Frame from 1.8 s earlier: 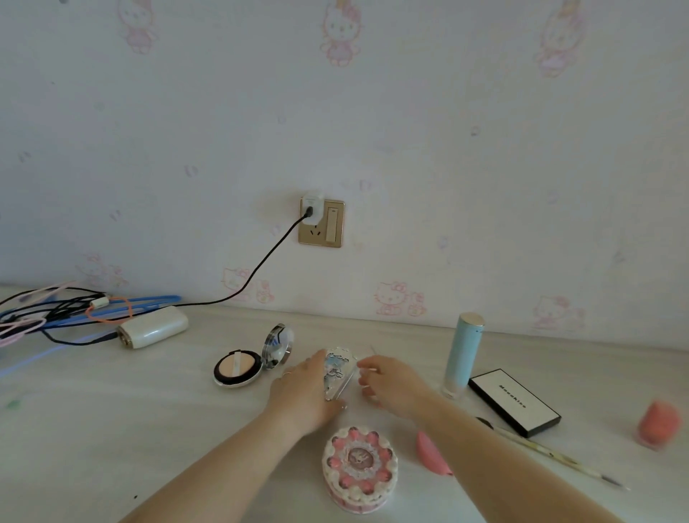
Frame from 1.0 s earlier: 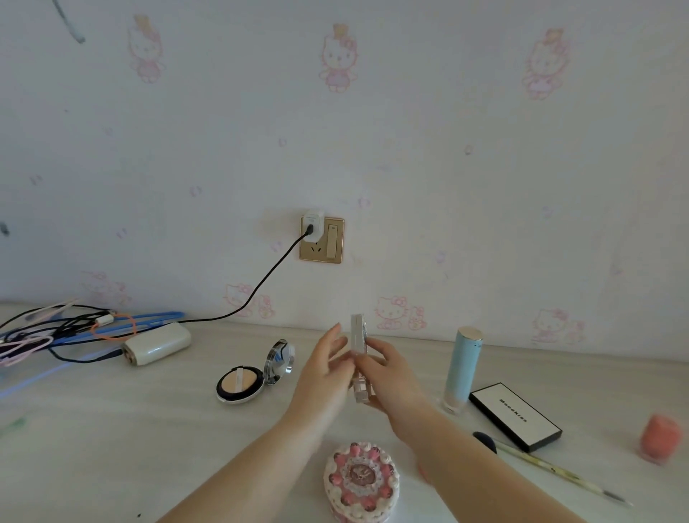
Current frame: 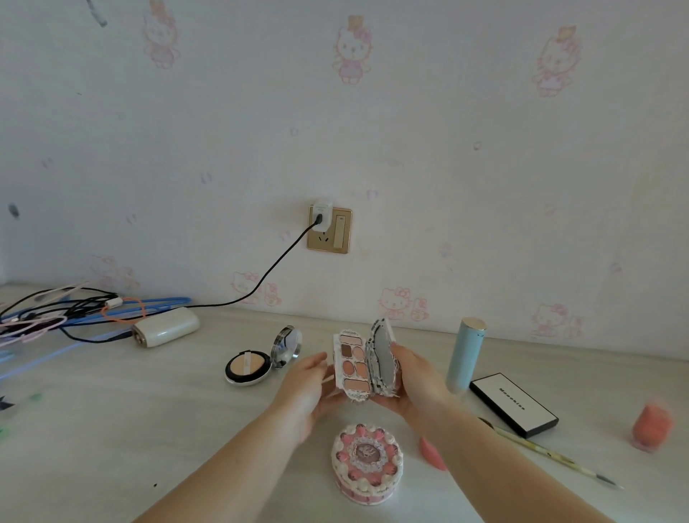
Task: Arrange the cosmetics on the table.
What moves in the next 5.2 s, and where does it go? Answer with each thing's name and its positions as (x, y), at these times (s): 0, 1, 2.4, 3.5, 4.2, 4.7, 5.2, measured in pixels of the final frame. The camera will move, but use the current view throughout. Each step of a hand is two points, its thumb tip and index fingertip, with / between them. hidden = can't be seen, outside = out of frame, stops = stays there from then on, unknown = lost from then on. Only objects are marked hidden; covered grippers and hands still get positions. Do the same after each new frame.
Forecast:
ornate silver eyeshadow palette: (364, 363) (333, 372) stops
round pink blush compact: (432, 453) hidden (443, 445) (412, 405) (394, 376) (271, 384) (214, 410)
left hand: (323, 366)/(337, 361) (308, 390)/(309, 384) (368, 443)/(368, 393) (427, 421)/(410, 363) (407, 406)/(377, 349) (252, 419)/(257, 362) (199, 433)/(201, 371)
right hand: (388, 349)/(370, 352) (358, 360)/(348, 367) (439, 443)/(430, 400) (419, 393)/(406, 359) (412, 351)/(388, 352) (313, 340)/(290, 356) (246, 378)/(236, 386)

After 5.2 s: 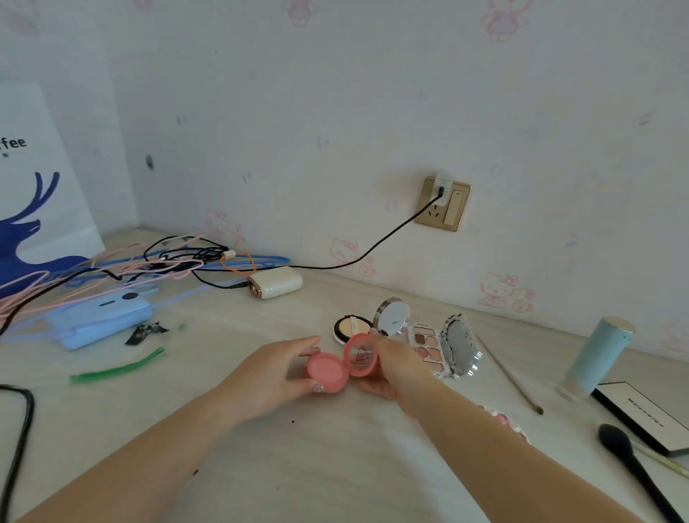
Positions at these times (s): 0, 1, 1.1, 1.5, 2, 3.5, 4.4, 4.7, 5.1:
cake-shaped pink powder compact: (504, 424) (504, 424) (504, 424) (489, 447) (507, 404) (460, 394) (449, 408) stops
left hand: (324, 384)/(321, 327) (369, 345)/(384, 337) (401, 360)/(416, 353) (452, 418)/(464, 398) (507, 379)/(487, 346) (446, 441)/(436, 383) (431, 442)/(418, 381) (438, 443)/(405, 392) (475, 409)/(460, 344)
right hand: (364, 341)/(357, 347) (500, 342)/(483, 335) (499, 386)/(486, 364) (481, 478)/(464, 386) (489, 377)/(489, 347) (508, 354)/(486, 379) (492, 355)/(469, 379) (504, 356)/(478, 385) (544, 364)/(519, 382)

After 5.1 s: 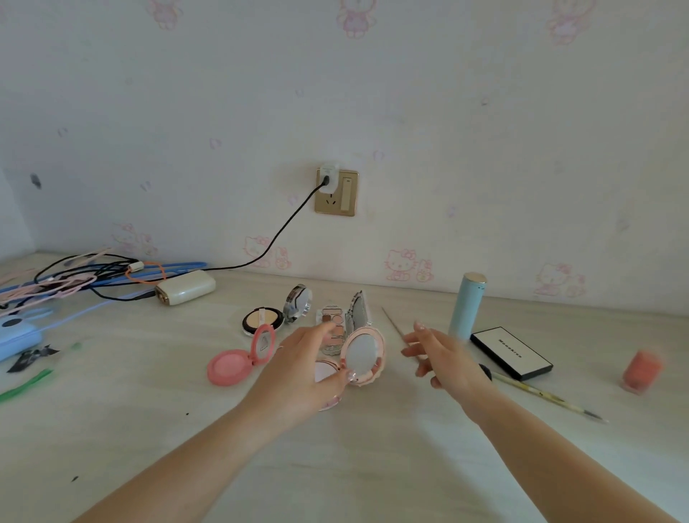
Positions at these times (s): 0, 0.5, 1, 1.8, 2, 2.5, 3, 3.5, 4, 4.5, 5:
light blue pump bottle: (464, 314) (464, 314) (471, 305) (453, 294) (427, 324) (407, 286) (404, 292) (403, 306) (409, 304) stops
light blue bottle cap: (472, 287) (472, 287) (479, 286) (465, 252) (497, 176) (464, 283) (416, 322) (423, 321) (428, 319) (431, 319) (428, 325)
left hand: (353, 368)/(341, 314) (473, 329)/(450, 281) (484, 308)/(479, 299) (476, 286)/(463, 262) (449, 315)/(444, 295) (425, 282)/(407, 256) (421, 291)/(404, 256) (418, 297)/(401, 255) (424, 300)/(402, 257) (430, 303)/(396, 247) (493, 292)/(494, 277)
right hand: (417, 320)/(403, 340) (490, 311)/(497, 292) (468, 301)/(474, 278) (446, 267)/(458, 243) (477, 190)/(490, 169) (458, 286)/(464, 266) (412, 323)/(415, 301) (420, 326)/(420, 295) (420, 325)/(424, 294) (424, 328)/(431, 296) (486, 322)/(484, 298)

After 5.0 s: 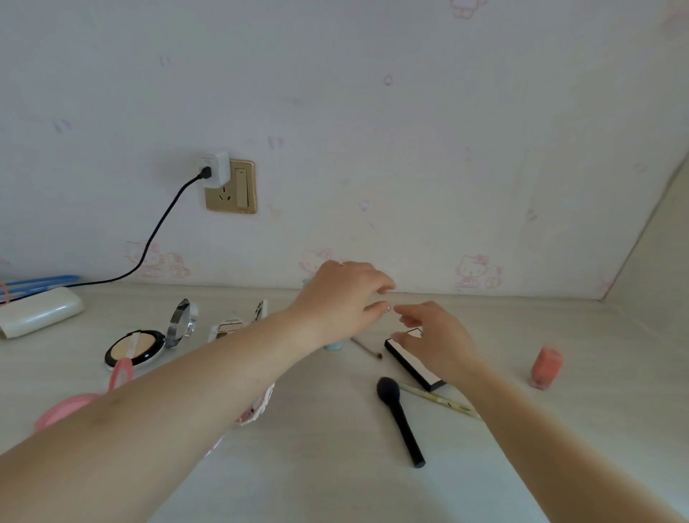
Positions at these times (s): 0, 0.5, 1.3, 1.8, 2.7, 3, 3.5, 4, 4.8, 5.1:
black powder brush: (401, 421) (407, 424) (430, 395) (360, 462) outside (186, 518) (189, 520) outside stops
thin pale pink eyeshadow brush: (365, 347) (378, 355) (428, 301) (305, 509) outside outside outside stops
left hand: (391, 300)/(395, 282) (366, 330)/(369, 339) (423, 305)/(429, 298) (314, 491)/(334, 480) outside/(175, 519) outside/(177, 519) outside/(176, 510) (199, 486)/(205, 480) (425, 410)/(433, 361) (423, 402)/(432, 378)
right hand: (392, 330)/(391, 303) (395, 413)/(405, 388) (420, 389)/(414, 378) (362, 445)/(368, 438) (236, 485)/(228, 482) (226, 490)/(219, 469) (228, 489)/(223, 462) (250, 465)/(243, 439) (490, 426)/(475, 397) (488, 415)/(467, 395)

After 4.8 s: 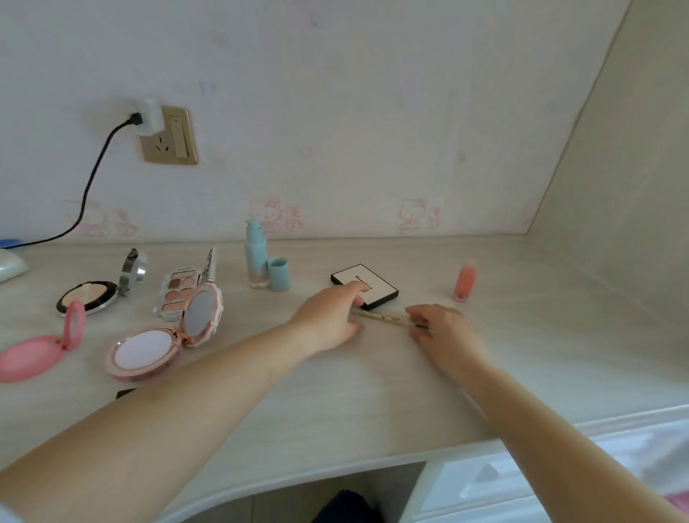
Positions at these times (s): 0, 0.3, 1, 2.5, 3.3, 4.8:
slim yellow patterned makeup brush: (383, 317) (378, 319) (310, 315) (154, 364) (172, 425) (153, 425)
left hand: (360, 322)/(367, 283) (358, 315)/(367, 297) (304, 320)/(294, 326) (130, 386)/(142, 379) (131, 441)/(152, 424) (134, 444)/(130, 427)
right hand: (415, 330)/(404, 311) (411, 320)/(396, 308) (322, 313)/(312, 308) (152, 373)/(145, 364) (221, 413)/(216, 408) (214, 403)/(207, 397)

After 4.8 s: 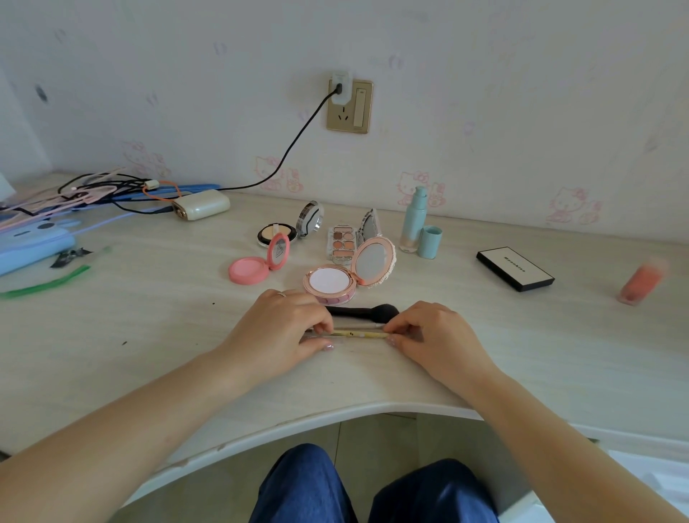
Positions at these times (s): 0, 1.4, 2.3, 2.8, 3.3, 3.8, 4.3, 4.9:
slim yellow patterned makeup brush: (357, 334) (349, 320) stops
black and white rectangular palette: (515, 269) (509, 263) (497, 256) (484, 257) (476, 255) (473, 262) (460, 276) (457, 279)
left hand: (331, 348)/(329, 335) (519, 266)/(488, 241) (480, 245)/(520, 252) (477, 245)/(510, 254) (461, 247)/(494, 246) (437, 250)/(452, 253) (432, 281)/(424, 259) (440, 273)/(417, 253)
right hand: (389, 334)/(381, 328) (500, 276)/(535, 246) (500, 262)/(503, 251) (500, 260)/(494, 256) (501, 247)/(489, 256) (516, 243)/(496, 256) (502, 269)/(483, 270) (500, 260)/(479, 271)

